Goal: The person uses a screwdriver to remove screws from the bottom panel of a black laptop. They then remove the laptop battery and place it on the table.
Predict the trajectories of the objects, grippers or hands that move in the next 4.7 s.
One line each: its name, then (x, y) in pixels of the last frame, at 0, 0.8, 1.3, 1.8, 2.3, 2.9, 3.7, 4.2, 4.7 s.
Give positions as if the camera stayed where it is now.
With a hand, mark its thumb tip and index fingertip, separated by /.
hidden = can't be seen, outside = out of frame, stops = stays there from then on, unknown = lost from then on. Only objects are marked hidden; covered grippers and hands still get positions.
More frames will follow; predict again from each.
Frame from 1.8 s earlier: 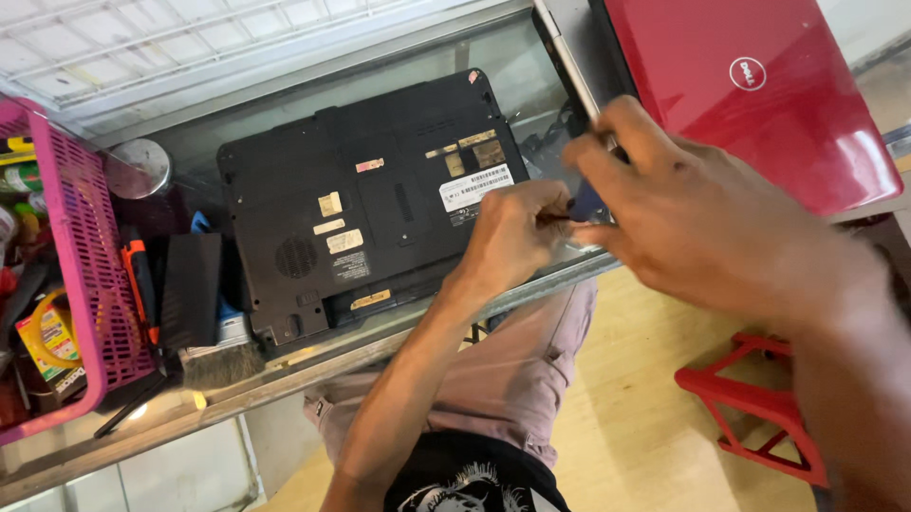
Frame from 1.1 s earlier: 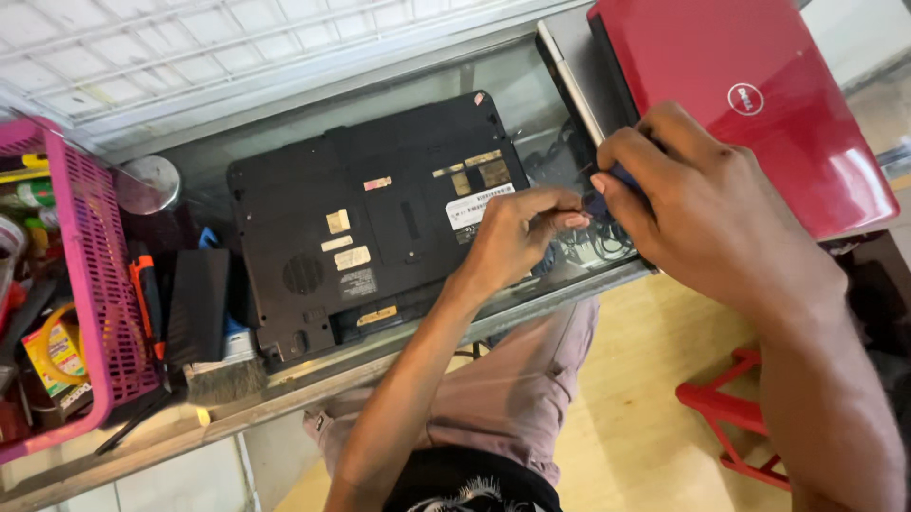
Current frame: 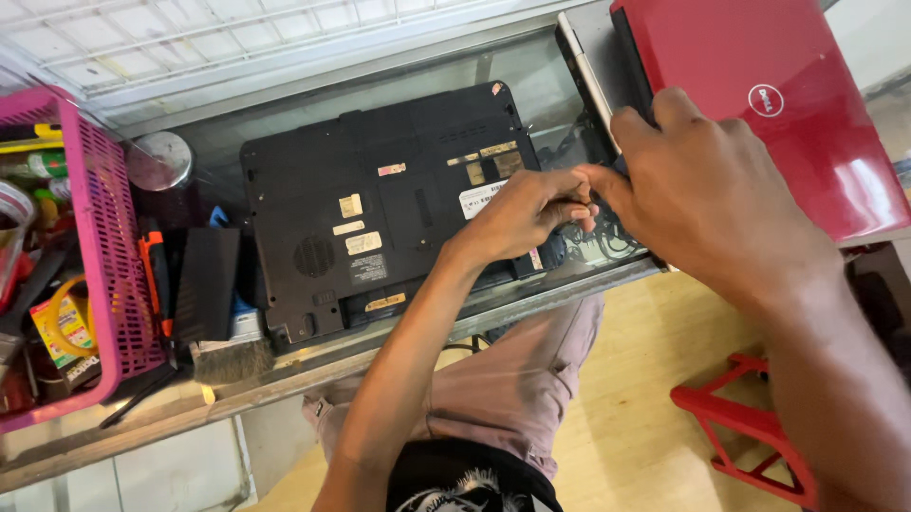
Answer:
blue-handled screwdriver: (604, 191) (599, 182) (581, 188) (620, 63) (587, 63) (544, 47) (544, 20) (546, 36) (571, 48)
left hand: (585, 205)/(573, 216) (596, 217)/(577, 207) (576, 209)/(562, 218) (495, 312)/(483, 255) (452, 326)/(476, 285) (529, 83)/(537, 44) (552, 37)/outside (576, 59)/(562, 10) (364, 147)/(356, 133)
right hand: (588, 174)/(637, 143) (601, 182)/(600, 158) (631, 184)/(582, 161) (646, 56)/(668, 5) (611, 53)/(622, 13) (517, 11)/(584, 11) (533, 11)/(558, 0) (570, 44)/(549, 20) (560, 31)/outside

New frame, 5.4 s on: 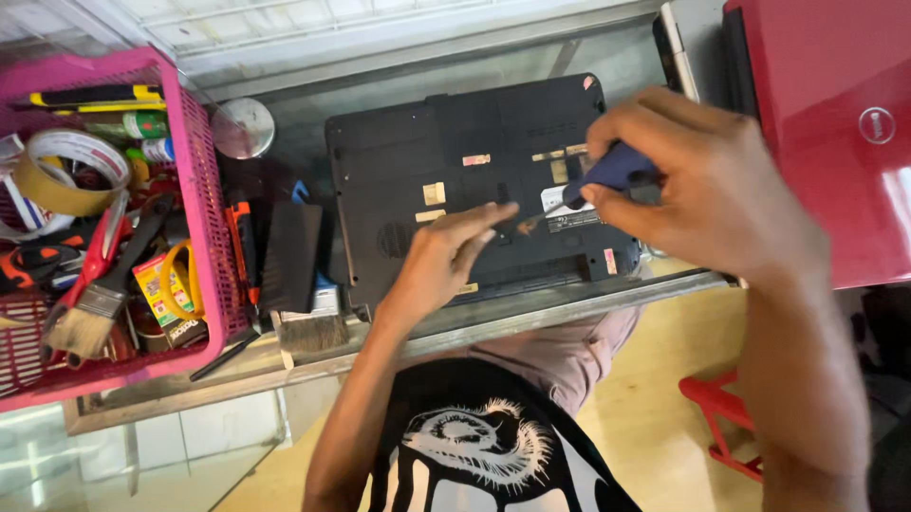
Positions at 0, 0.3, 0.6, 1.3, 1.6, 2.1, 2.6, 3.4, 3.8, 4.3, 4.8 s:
blue-handled screwdriver: (581, 192) (567, 191) (564, 196) (549, 203) (547, 201) (528, 227) (528, 211) (551, 201) (555, 98) (413, 63) (373, 60)
left hand: (491, 235)/(513, 208) (510, 233)/(520, 219) (511, 234)/(515, 227) (516, 211)/(531, 235) (526, 242)/(555, 182) (547, 244)/(509, 231) (532, 221)/(505, 226) (494, 258)/(458, 203) (459, 272)/(437, 241) (455, 270)/(434, 244) (442, 268)/(434, 244)
right hand: (591, 184)/(600, 162) (576, 182)/(586, 163) (566, 187)/(579, 163) (535, 191)/(583, 174) (521, 204)/(543, 158) (559, 227)/(542, 239) (508, 213)/(531, 164) (554, 192)/(561, 162) (577, 88)/(605, 52) (426, 40)/(445, 14) (383, 41)/(393, 14)

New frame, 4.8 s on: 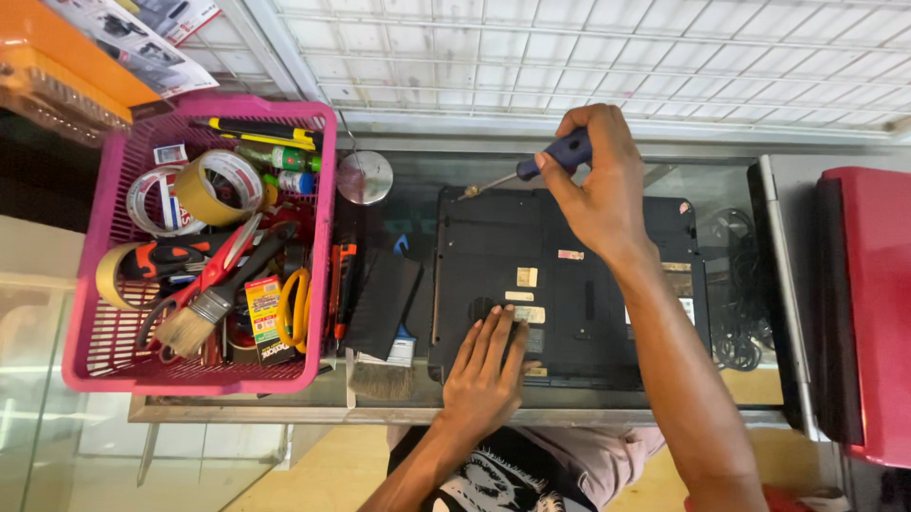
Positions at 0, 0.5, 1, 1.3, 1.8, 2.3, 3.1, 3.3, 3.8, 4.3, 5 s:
blue-handled screwdriver: (530, 168) (472, 158) (472, 156) (461, 144) (486, 186) (478, 195) (450, 224) (460, 230) (457, 225) (430, 226) (463, 185)
left hand: (529, 351)/(525, 326) (438, 194)/(443, 162) (466, 179)/(474, 169) (469, 168)/(450, 173) (469, 225)/(476, 223) (470, 229)/(475, 232) (465, 231)/(452, 232) (466, 246)/(456, 244) (465, 243)/(458, 243) (440, 250)/(440, 250) (416, 213)/(445, 186)
right hand: (543, 154)/(562, 138) (461, 161)/(454, 142) (470, 162)/(463, 150) (447, 151)/(431, 92) (487, 174)/(487, 145) (473, 200)/(469, 168) (485, 243)/(455, 244) (474, 240)/(449, 228) (464, 237)/(450, 227) (430, 229)/(433, 208) (487, 189)/(484, 139)

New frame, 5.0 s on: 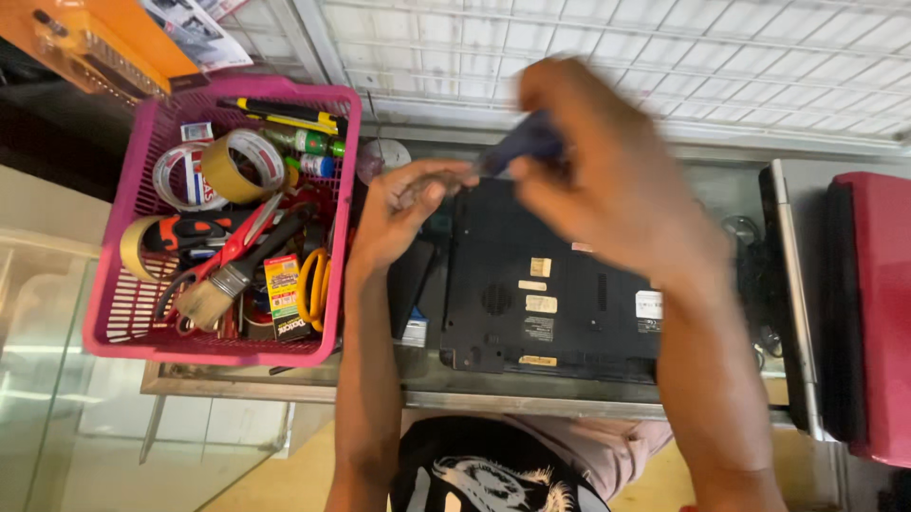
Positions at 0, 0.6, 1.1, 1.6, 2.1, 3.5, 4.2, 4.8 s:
blue-handled screwdriver: (495, 161) (547, 128) (524, 125) (465, 129) (459, 122) (469, 121) (467, 137) (495, 123)
left hand: (443, 192)/(469, 170) (409, 178)/(424, 166) (430, 181)/(440, 173) (462, 170)/(472, 153) (468, 149)/(467, 156) (488, 136)/(471, 121) (473, 151)/(466, 150) (497, 161)/(501, 152)
right hand: (518, 165)/(519, 116) (572, 87)/(599, 74) (538, 92)/(563, 78) (441, 122)/(437, 87) (445, 111)/(438, 81) (483, 129)/(467, 132) (471, 133)/(449, 127) (504, 121)/(485, 108)

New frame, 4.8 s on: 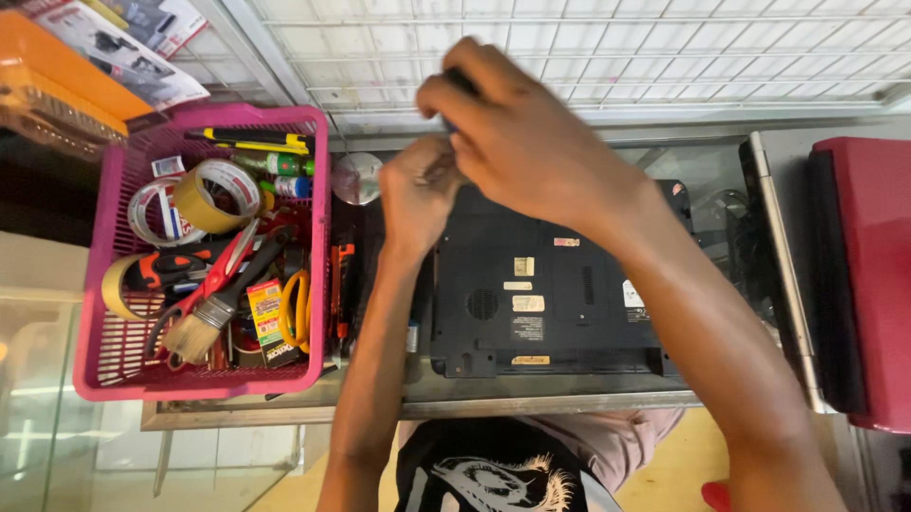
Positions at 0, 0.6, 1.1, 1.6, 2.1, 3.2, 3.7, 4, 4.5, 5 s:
blue-handled screwdriver: (453, 131) (624, 144) (805, 175) (831, 220) (816, 194) (753, 171) (741, 176) (774, 180) (776, 172) (763, 172)
left hand: (463, 166)/(466, 158) (608, 174)/(611, 174) (607, 227)/(596, 174) (605, 247)/(595, 194) (605, 249)/(593, 195) (639, 225)/(633, 185) (725, 189)/(736, 186) (752, 185)/(767, 188) (715, 195)/(739, 195) (709, 192)/(720, 188)
right hand: (456, 130)/(434, 119) (615, 140)/(624, 104) (836, 154)/(886, 139) (869, 195)/outside (855, 172)/(893, 168) (726, 136)/(799, 144) (764, 170)/(769, 163) (779, 201)/(773, 175) (808, 155)/(842, 133) (792, 153)/(816, 132)

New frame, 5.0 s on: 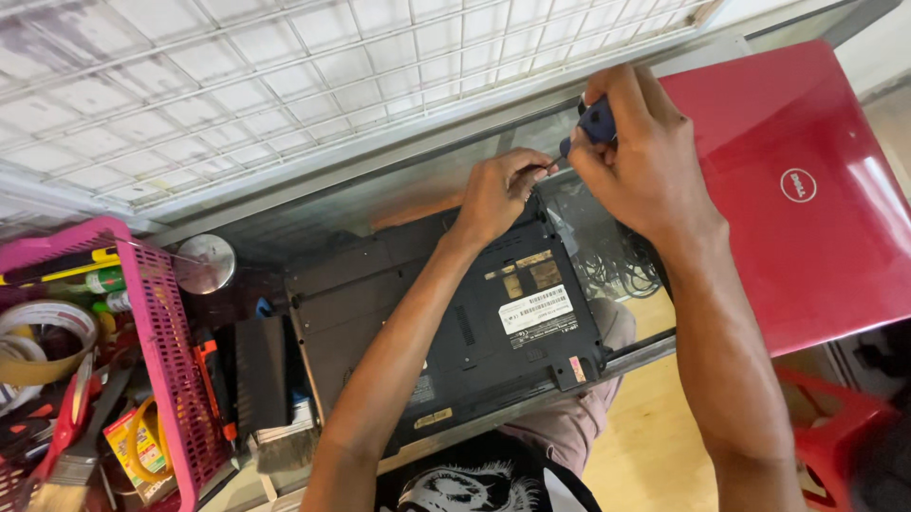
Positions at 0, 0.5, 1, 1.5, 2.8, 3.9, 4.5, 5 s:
blue-handled screwdriver: (572, 145) (569, 150) (567, 149) (566, 137) (597, 176) (584, 213) (591, 214) (688, 225)
left hand: (545, 170)/(554, 163) (542, 177)/(554, 181) (555, 160)/(566, 169) (562, 163)/(542, 160) (595, 207)/(592, 201) (583, 235)/(582, 237) (592, 232)/(588, 226) (530, 238)/(534, 209)
right hand: (575, 128)/(584, 103) (576, 142)/(571, 119) (552, 125)/(604, 142) (547, 143)/(561, 91) (586, 174)/(595, 159) (635, 225)/(580, 219) (608, 230)/(592, 203) (674, 218)/(693, 213)

